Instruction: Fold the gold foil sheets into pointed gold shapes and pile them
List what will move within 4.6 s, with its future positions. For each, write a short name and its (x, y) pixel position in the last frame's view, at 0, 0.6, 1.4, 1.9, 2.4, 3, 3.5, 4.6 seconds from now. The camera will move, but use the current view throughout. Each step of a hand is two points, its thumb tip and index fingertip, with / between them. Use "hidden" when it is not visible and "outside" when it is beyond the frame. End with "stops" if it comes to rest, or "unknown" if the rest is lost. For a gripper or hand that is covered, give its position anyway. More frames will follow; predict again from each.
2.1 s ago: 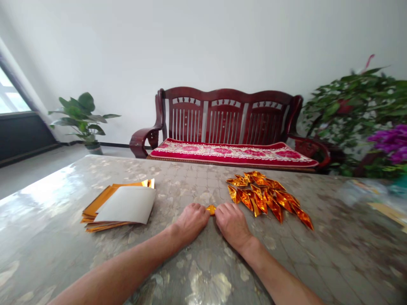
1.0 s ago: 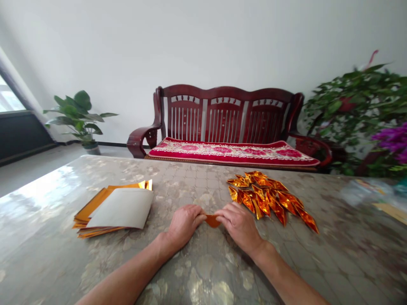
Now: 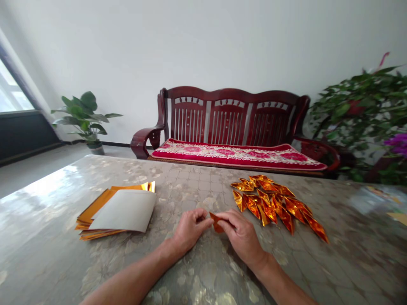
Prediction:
left hand: (211, 219)/(206, 225) (210, 215)/(211, 215) (214, 217)/(213, 220) (213, 218)/(211, 220) (213, 219)/(213, 218) (209, 215)/(208, 217) stops

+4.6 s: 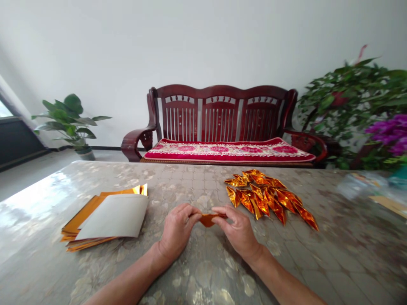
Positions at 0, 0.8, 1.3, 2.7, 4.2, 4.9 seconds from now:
folded gold foil piece: (207, 219) (207, 222) (206, 224) (207, 230) (207, 231) (204, 229)
left hand: (200, 213)/(200, 219) (200, 214)/(199, 219) (207, 219)/(205, 223) (211, 221)/(207, 227) (205, 218)/(206, 225) (204, 211)/(207, 217)
right hand: (214, 217)/(211, 211) (215, 217)/(214, 222) (212, 219)/(212, 222) (213, 218)/(213, 226) (214, 216)/(213, 220) (214, 221)/(204, 212)

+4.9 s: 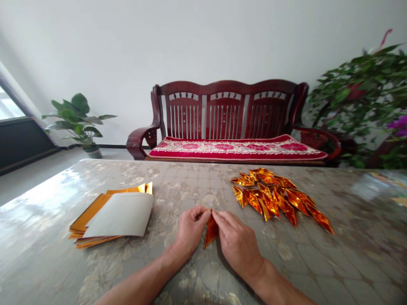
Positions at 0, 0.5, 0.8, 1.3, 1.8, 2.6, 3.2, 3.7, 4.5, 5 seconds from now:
folded gold foil piece: (211, 230) (213, 230) (214, 231) (225, 238) (219, 202) (219, 213) (217, 211) (218, 214) (219, 219) (217, 215)
left hand: (210, 211)/(213, 218) (208, 208)/(207, 221) (211, 211)/(210, 221) (219, 220)/(218, 218) (205, 204)/(203, 206) (215, 213)/(216, 217) (211, 214)/(216, 215) (212, 217)/(219, 213) (214, 220)/(220, 218) (213, 217)/(212, 221)
right hand: (222, 222)/(211, 212) (220, 219)/(210, 214) (216, 214)/(217, 225) (217, 216)/(221, 229) (239, 200)/(232, 196) (226, 207)/(225, 209) (226, 211)/(228, 212) (224, 212)/(222, 209) (223, 216)/(220, 218) (219, 219)/(216, 208)

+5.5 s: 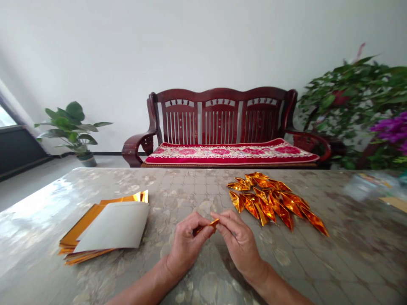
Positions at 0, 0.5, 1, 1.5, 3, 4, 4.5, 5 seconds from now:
folded gold foil piece: (213, 223) (212, 224) (210, 226) (212, 217) (204, 224) (189, 230) (197, 237) (205, 230)
left hand: (211, 225)/(213, 231) (209, 225)/(211, 230) (211, 228)/(212, 229) (203, 215)/(192, 207) (199, 209)/(203, 219) (197, 203)/(200, 212) (213, 229)/(208, 229) (218, 225)/(217, 233)
right hand: (218, 223)/(211, 215) (216, 224)/(214, 222) (217, 221)/(217, 224) (224, 212)/(224, 214) (214, 233)/(209, 234) (206, 238)/(198, 232) (198, 238)/(196, 227) (206, 224)/(207, 230)

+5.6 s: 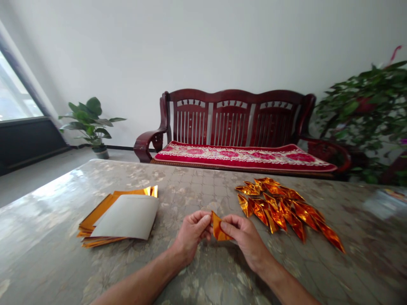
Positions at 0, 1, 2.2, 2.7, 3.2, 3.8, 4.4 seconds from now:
folded gold foil piece: (219, 228) (219, 227) (215, 213) (217, 216) (219, 219) (220, 226) (219, 230)
left hand: (213, 215)/(214, 219) (216, 220)/(213, 224) (209, 211)/(202, 216) (214, 215)/(204, 221) (216, 220)/(208, 216) (212, 229)/(218, 226) (209, 231)/(221, 229)
right hand: (219, 221)/(220, 228) (221, 223)/(221, 229) (232, 210)/(222, 212) (228, 213)/(222, 213) (228, 216)/(228, 219) (229, 224)/(224, 225) (229, 229)/(221, 229)

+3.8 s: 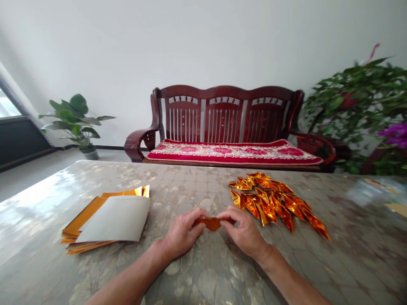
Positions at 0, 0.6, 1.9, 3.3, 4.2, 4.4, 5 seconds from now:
left hand: (204, 226)/(211, 223) (202, 228)/(214, 225) (204, 228)/(205, 232) (208, 232)/(214, 231) (209, 229)/(217, 229) stops
right hand: (222, 220)/(217, 221) (222, 224)/(214, 225) (225, 228)/(222, 232) (220, 234)/(213, 233) stops

